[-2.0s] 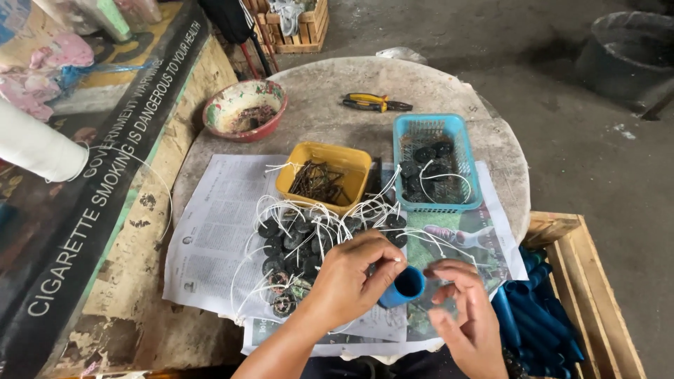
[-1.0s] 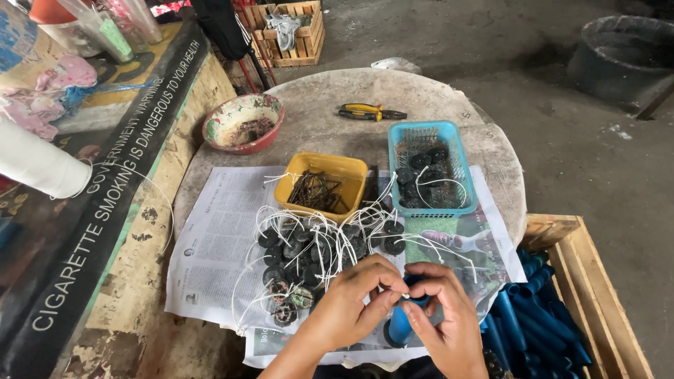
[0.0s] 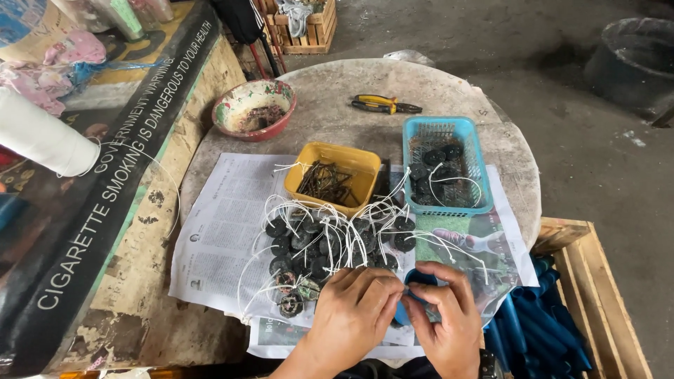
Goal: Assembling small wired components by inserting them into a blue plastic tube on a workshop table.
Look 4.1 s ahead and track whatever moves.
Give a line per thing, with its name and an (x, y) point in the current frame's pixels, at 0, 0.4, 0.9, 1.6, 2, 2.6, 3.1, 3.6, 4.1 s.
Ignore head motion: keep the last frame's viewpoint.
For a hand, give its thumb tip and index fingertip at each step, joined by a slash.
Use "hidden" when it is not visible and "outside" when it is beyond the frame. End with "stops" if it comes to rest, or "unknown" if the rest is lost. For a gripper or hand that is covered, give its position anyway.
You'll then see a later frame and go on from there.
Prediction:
left hand: (397, 289)/(396, 289) (395, 282)/(394, 284) (395, 283)/(396, 284) (396, 287)/(396, 290) (392, 285)/(391, 289) (386, 283)/(383, 284) (392, 278)/(392, 278) (398, 274)/(396, 279) (391, 286)/(390, 285)
right hand: (406, 295)/(413, 291) (404, 294)/(412, 287) (407, 293)/(412, 291) (406, 296)/(410, 292) (404, 305)/(407, 288) (400, 308)/(400, 287) (402, 299)/(405, 282) (414, 293)/(415, 282) (403, 292)/(403, 283)

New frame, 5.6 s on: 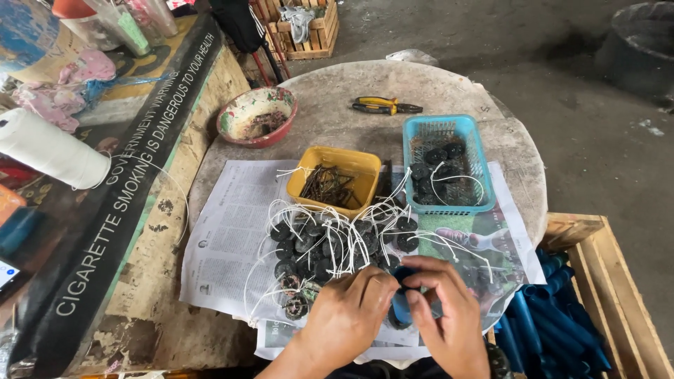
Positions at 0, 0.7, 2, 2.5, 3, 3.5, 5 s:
left hand: (391, 286)/(387, 288) (390, 280)/(391, 282) (381, 288)/(380, 289) (369, 288)/(376, 288) (377, 282)/(373, 283) (379, 287)/(379, 286) (397, 288)/(390, 283)
right hand: (413, 291)/(405, 286) (407, 282)/(410, 283) (396, 301)/(395, 293) (394, 299)/(393, 291) (386, 319)/(390, 293) (386, 319)/(396, 292) (399, 315)/(406, 290)

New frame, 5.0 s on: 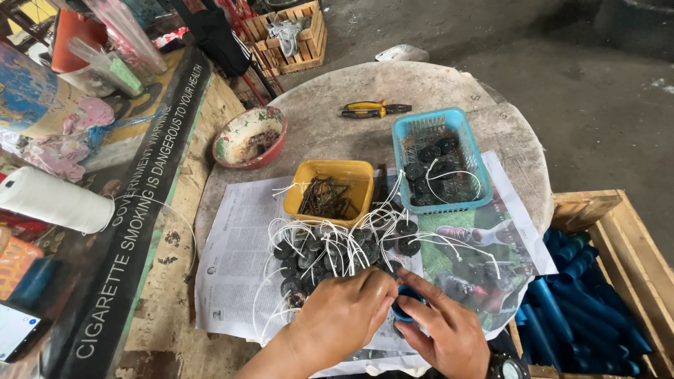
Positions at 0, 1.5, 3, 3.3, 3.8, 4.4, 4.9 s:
left hand: (392, 296)/(386, 293) (384, 297)/(389, 297) (396, 297)/(391, 298) (397, 294)/(393, 292) (397, 293)/(398, 291) (391, 285)/(400, 264) (398, 284)/(396, 285)
right hand: (398, 324)/(401, 298) (399, 325)/(402, 300) (404, 322)/(408, 303) (404, 326)/(408, 299) (405, 319)/(417, 297) (401, 317)/(400, 291) (415, 304)/(407, 283)

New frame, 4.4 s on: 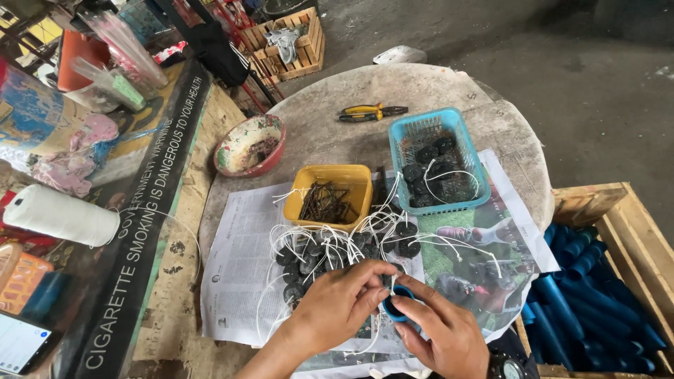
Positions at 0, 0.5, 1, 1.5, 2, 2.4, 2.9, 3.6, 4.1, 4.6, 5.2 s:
blue plastic tube: (397, 305) (408, 315) (408, 323) (403, 314) (404, 316) (402, 324) (400, 333) (411, 331) (407, 315) (402, 320) (408, 312)
left hand: (384, 292)/(394, 270) (390, 291)/(388, 292) (398, 297)/(402, 298) (381, 285)/(377, 287) (381, 277)/(380, 280) (408, 302)/(398, 312) (322, 198)/(328, 203) (330, 202)/(329, 210) (335, 222)/(335, 224) (391, 315)/(382, 316) (393, 311)/(380, 319)
right hand: (397, 323)/(395, 297) (408, 310)/(401, 289) (401, 305)/(398, 304) (407, 292)/(404, 300) (418, 297)/(413, 306) (412, 318)/(413, 314) (413, 329)/(405, 334) (424, 335)/(420, 335) (419, 294)/(413, 296) (418, 289)/(418, 303) (425, 286)/(430, 296)

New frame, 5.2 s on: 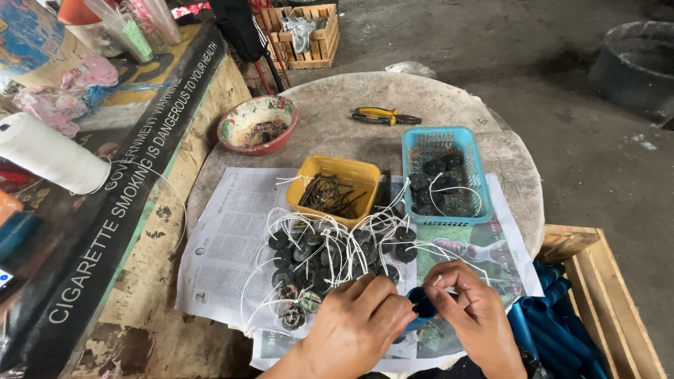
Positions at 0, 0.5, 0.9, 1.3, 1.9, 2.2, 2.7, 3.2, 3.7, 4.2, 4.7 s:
blue plastic tube: (418, 310) (420, 310) (419, 312) (405, 312) (406, 307) (406, 310) (404, 316) (404, 325) (410, 323) (405, 319) (400, 340)
rusty nail: hidden hidden hidden (401, 309) (397, 306) (401, 307) (403, 313) hidden hidden hidden (399, 345)
left hand: (413, 305)/(398, 310) (417, 308)/(399, 316) (417, 303)/(395, 316) (387, 303)/(380, 314) (379, 298)/(382, 333) (382, 299)/(388, 335) (388, 310)/(378, 337) (394, 308)/(384, 334) (391, 313)/(379, 342) (391, 312)/(380, 339) (383, 336)/(380, 354)
right hand: (432, 288)/(435, 298) (432, 291)/(438, 300) (428, 296)/(430, 308) (412, 319)/(408, 300) (409, 317)/(410, 284) (406, 326)/(407, 285) (424, 312)/(412, 305) (409, 316)/(408, 313) (425, 322)/(425, 317) (411, 327)/(413, 317) (403, 368)/(404, 328)

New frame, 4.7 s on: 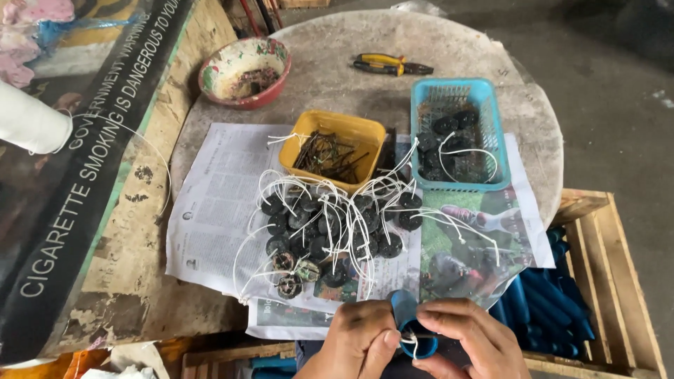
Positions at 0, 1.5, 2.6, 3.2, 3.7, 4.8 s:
blue plastic tube: (412, 327) (435, 290) (458, 328) (469, 332) (465, 333) (416, 317)
black disc with white string: hidden (363, 304) (383, 325) (394, 324) (391, 329) (396, 298)
left hand: (395, 330)/(389, 343) (383, 328)/(371, 271) (395, 341)/(388, 300) (402, 340)/(401, 296) (402, 345)/(400, 298) (387, 320)/(380, 281)
right hand: (412, 354)/(416, 312) (512, 276)/(495, 262) (401, 347)/(397, 308) (409, 345)/(406, 306) (407, 349)/(401, 305) (413, 312)/(397, 273)

